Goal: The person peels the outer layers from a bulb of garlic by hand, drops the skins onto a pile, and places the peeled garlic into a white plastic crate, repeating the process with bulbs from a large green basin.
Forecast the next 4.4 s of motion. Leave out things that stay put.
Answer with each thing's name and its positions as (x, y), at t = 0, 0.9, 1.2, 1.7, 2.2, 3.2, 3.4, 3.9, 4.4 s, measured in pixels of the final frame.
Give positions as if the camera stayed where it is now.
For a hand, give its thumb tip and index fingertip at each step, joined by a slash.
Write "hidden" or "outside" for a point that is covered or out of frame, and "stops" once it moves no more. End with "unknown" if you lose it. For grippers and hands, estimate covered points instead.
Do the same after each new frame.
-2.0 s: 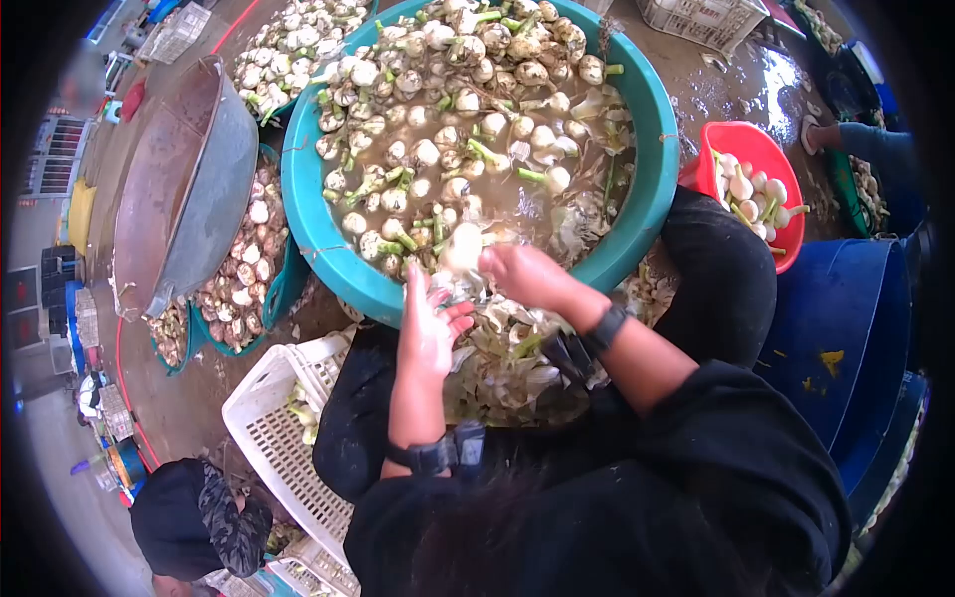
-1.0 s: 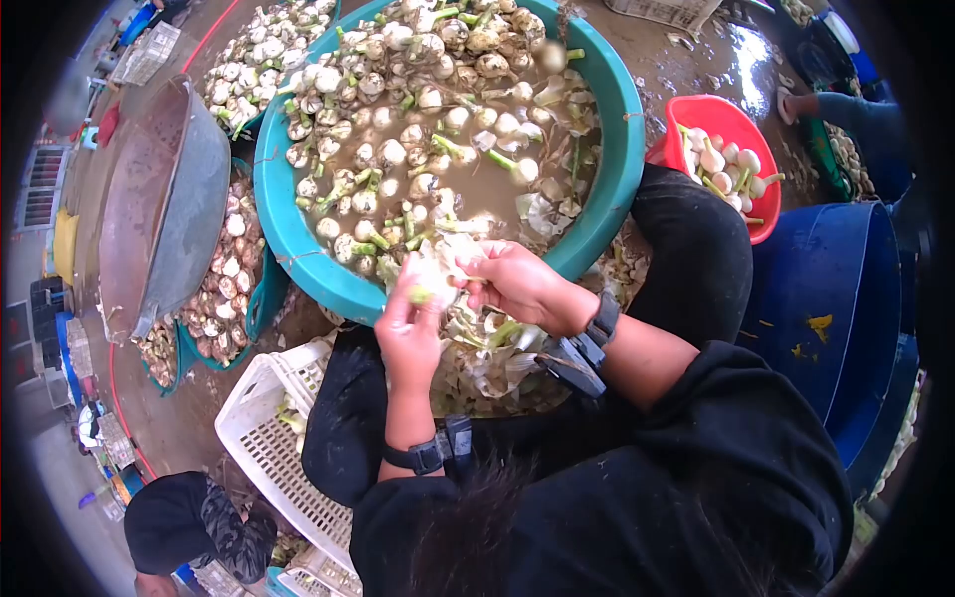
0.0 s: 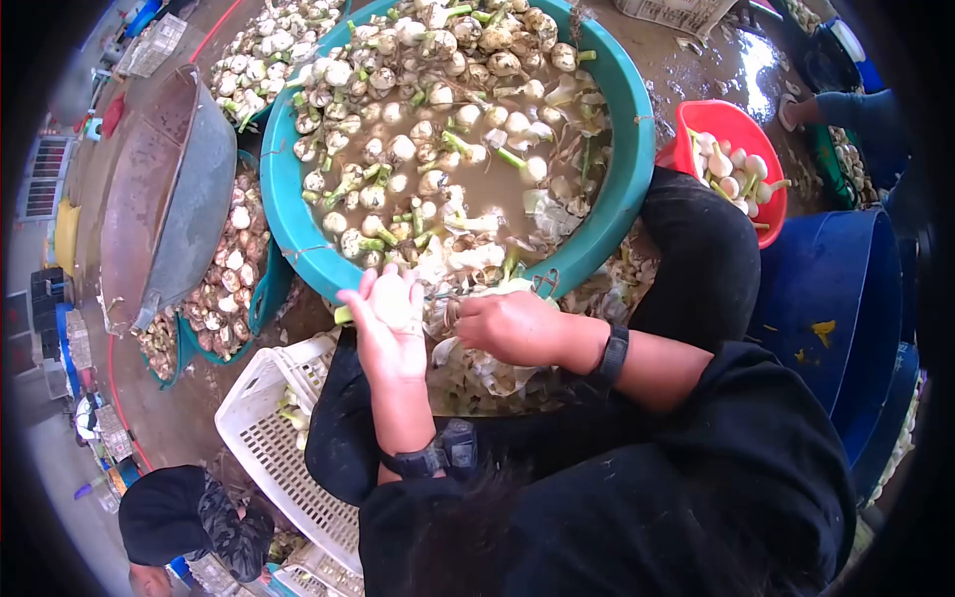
garlic bulb with green stem: (392, 301) (451, 301) (465, 308) (366, 289) (290, 507) hidden hidden hidden hidden
left hand: (343, 288)/(379, 264) (423, 280)/(441, 274) (460, 328)/(451, 285) (331, 304)/(355, 290) (267, 508)/(273, 504) (316, 482)/(316, 481) (317, 464)/(316, 462) (303, 461)/(303, 458) (348, 441)/(343, 441)
right hand: (480, 328)/(470, 323) (462, 284)/(467, 293) (472, 282)/(473, 284) (566, 236)/(537, 223) (490, 279)/(485, 267) (503, 269)/(504, 263) (507, 273)/(506, 268) stops

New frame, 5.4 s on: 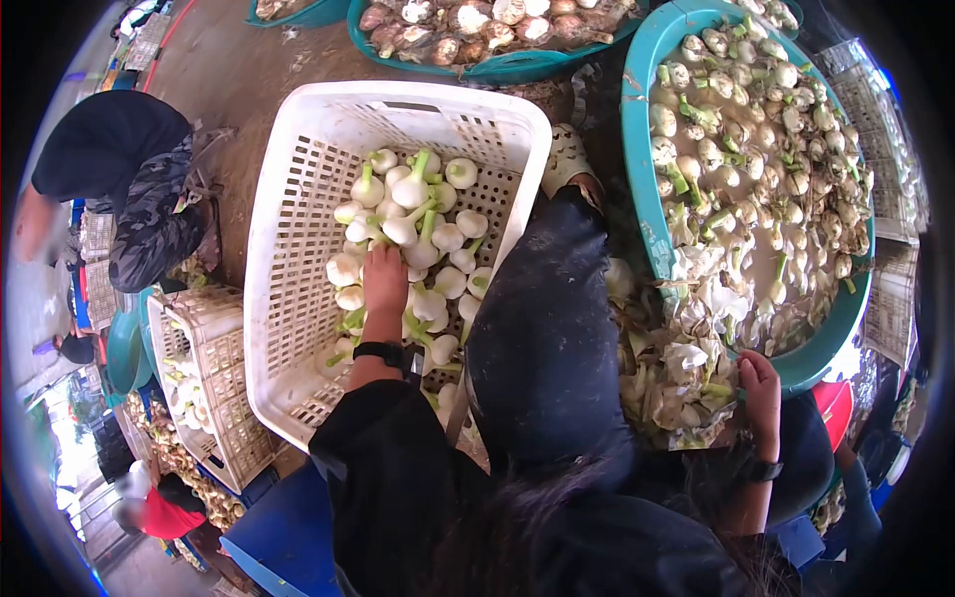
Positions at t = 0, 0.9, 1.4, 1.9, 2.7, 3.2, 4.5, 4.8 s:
garlic bulb with green stem: (777, 291) (777, 291) (776, 288) (780, 344) (796, 355) (745, 329) hidden hidden
garlic bulb with green stem: hidden hidden (795, 276) (795, 276) (795, 276) (795, 276) (709, 307) (721, 313)
left hand: (401, 255)/(399, 254) (384, 317)/(381, 314) (771, 413)/(762, 368) (800, 315)/(787, 316) (778, 339)/(781, 322) (751, 240)/(754, 275) (790, 318)/(780, 314) (795, 329)/(785, 324)
right hand: (745, 358)/(742, 350) (760, 345)/(757, 339) (777, 286)/(781, 277) (778, 377)/(777, 377) (809, 386)/(804, 368) (835, 401)/(830, 388) (762, 363)/(754, 367) (778, 376)/(768, 374)

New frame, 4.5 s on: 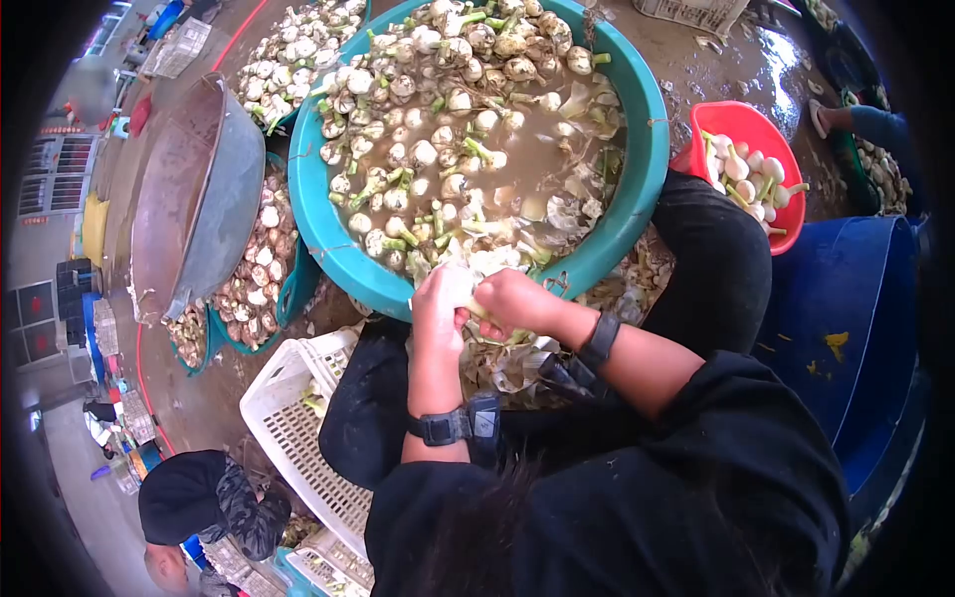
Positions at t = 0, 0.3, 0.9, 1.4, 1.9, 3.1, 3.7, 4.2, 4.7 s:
garlic bulb with green stem: (464, 291) (455, 296) (485, 287) (476, 273) (382, 323) (270, 433) hidden hidden hidden
garlic bulb with green stem: hidden hidden hidden hidden hidden (468, 196) (450, 329) (452, 333) (454, 319)
left hand: (447, 261)/(459, 255) (447, 267)/(461, 260) (459, 287)/(469, 278) (461, 319)/(458, 292) (355, 316)/(379, 300) (243, 442)/(229, 451) (429, 301)/(442, 293) (450, 307)/(460, 308) (450, 310)/(447, 295)
right hand: (478, 301)/(483, 308) (479, 303)/(487, 302) (485, 303)/(488, 317) (476, 277)/(465, 282) (578, 217)/(552, 222) (463, 214)/(472, 201) (456, 297)/(459, 257) (472, 327)/(490, 328) (463, 318)/(474, 327)

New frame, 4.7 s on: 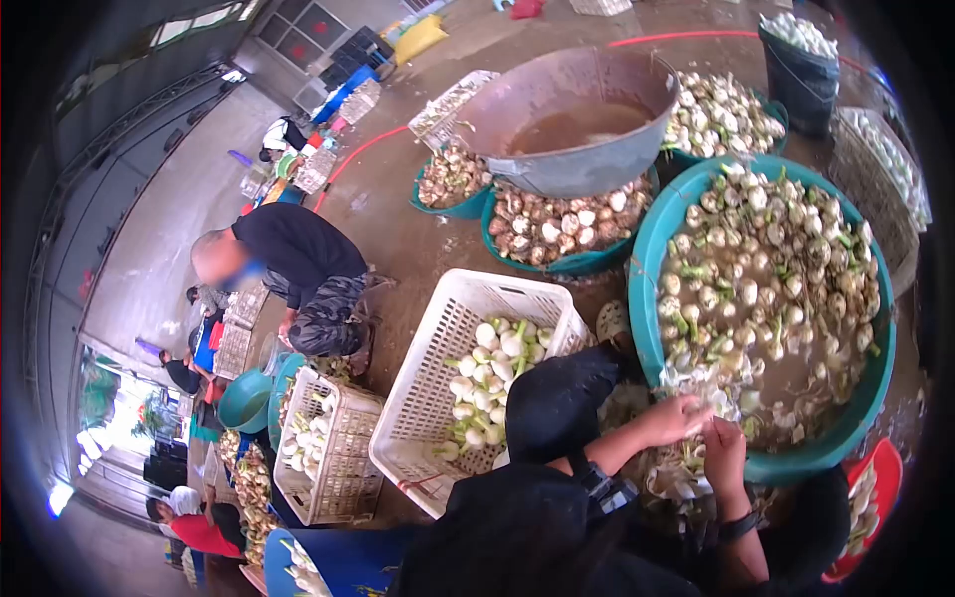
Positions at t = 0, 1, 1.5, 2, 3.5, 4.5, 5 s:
garlic bulb with green stem: (700, 413) (692, 393) (661, 388) hidden hidden hidden hidden
white garlic bulb: hidden hidden hidden hidden (716, 400) (720, 391) (774, 403)
left hand: (710, 408)/(704, 396) (694, 390)/(688, 378) (643, 347)/(651, 363) (681, 341)/(664, 321) (723, 383)/(723, 380) (718, 373)/(727, 371) (728, 383)/(723, 353)
right hand: (708, 420)/(703, 431) (708, 405)/(710, 386) (681, 417)/(687, 401) (738, 365)/(737, 359) (731, 396)/(724, 406) (779, 395)/(773, 388) (794, 391)/(776, 387)

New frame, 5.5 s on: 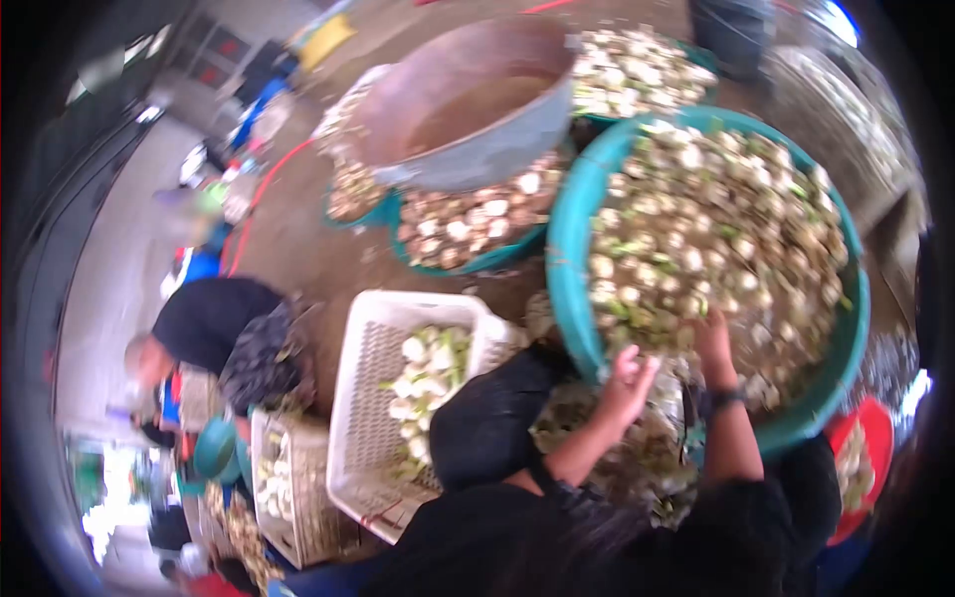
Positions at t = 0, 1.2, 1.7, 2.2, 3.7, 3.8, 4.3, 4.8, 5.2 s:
garlic bulb with green stem: hidden (667, 415) (621, 353) (646, 379) hidden hidden hidden hidden hidden
garlic bulb with green stem: hidden hidden hidden hidden (655, 409) (662, 410) (650, 405) (657, 402) (637, 378)
left hand: (652, 358)/(644, 348) (673, 408)/(668, 380) (602, 342)/(622, 341) (653, 385)/(654, 369) (657, 390)/(639, 382) (664, 401)/(648, 389) (656, 388)/(636, 380) (664, 412)/(667, 378) (645, 375)/(650, 365)
right hand: (694, 320)/(694, 314) (680, 414)/(673, 423) (722, 448)/(709, 437) (663, 393)/(667, 377) (647, 421)/(657, 430) (654, 428)/(662, 434) (639, 420)/(650, 427) (674, 405)/(669, 417) (695, 405)/(680, 401)

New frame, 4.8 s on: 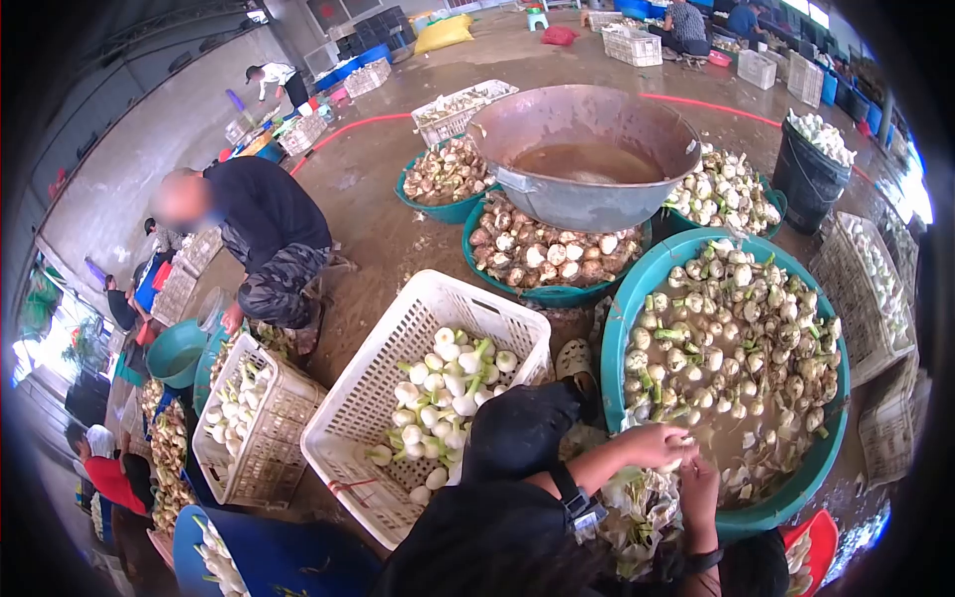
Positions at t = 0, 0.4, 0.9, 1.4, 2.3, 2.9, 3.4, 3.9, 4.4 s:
garlic bulb with green stem: (679, 448) (676, 420) (676, 417) (647, 412) (568, 351) hidden hidden hidden hidden
garlic bulb with green stem: hidden hidden hidden hidden hidden hidden (677, 430) (670, 428) (698, 451)
left hand: (691, 452)/(693, 430) (683, 420)/(687, 414) (672, 388)/(669, 397) (647, 385)/(653, 391) (597, 338)/(574, 319) (682, 418)/(672, 403) (681, 412)/(678, 405) (678, 405)/(678, 405) (687, 451)/(702, 441)
right hand: (689, 455)/(680, 465) (716, 451)/(704, 446) (704, 443)/(710, 422) (699, 479)/(703, 474) (696, 411)/(699, 409) (693, 422)/(696, 420) (676, 442)/(672, 450) (679, 434)/(666, 441) (711, 447)/(702, 447)

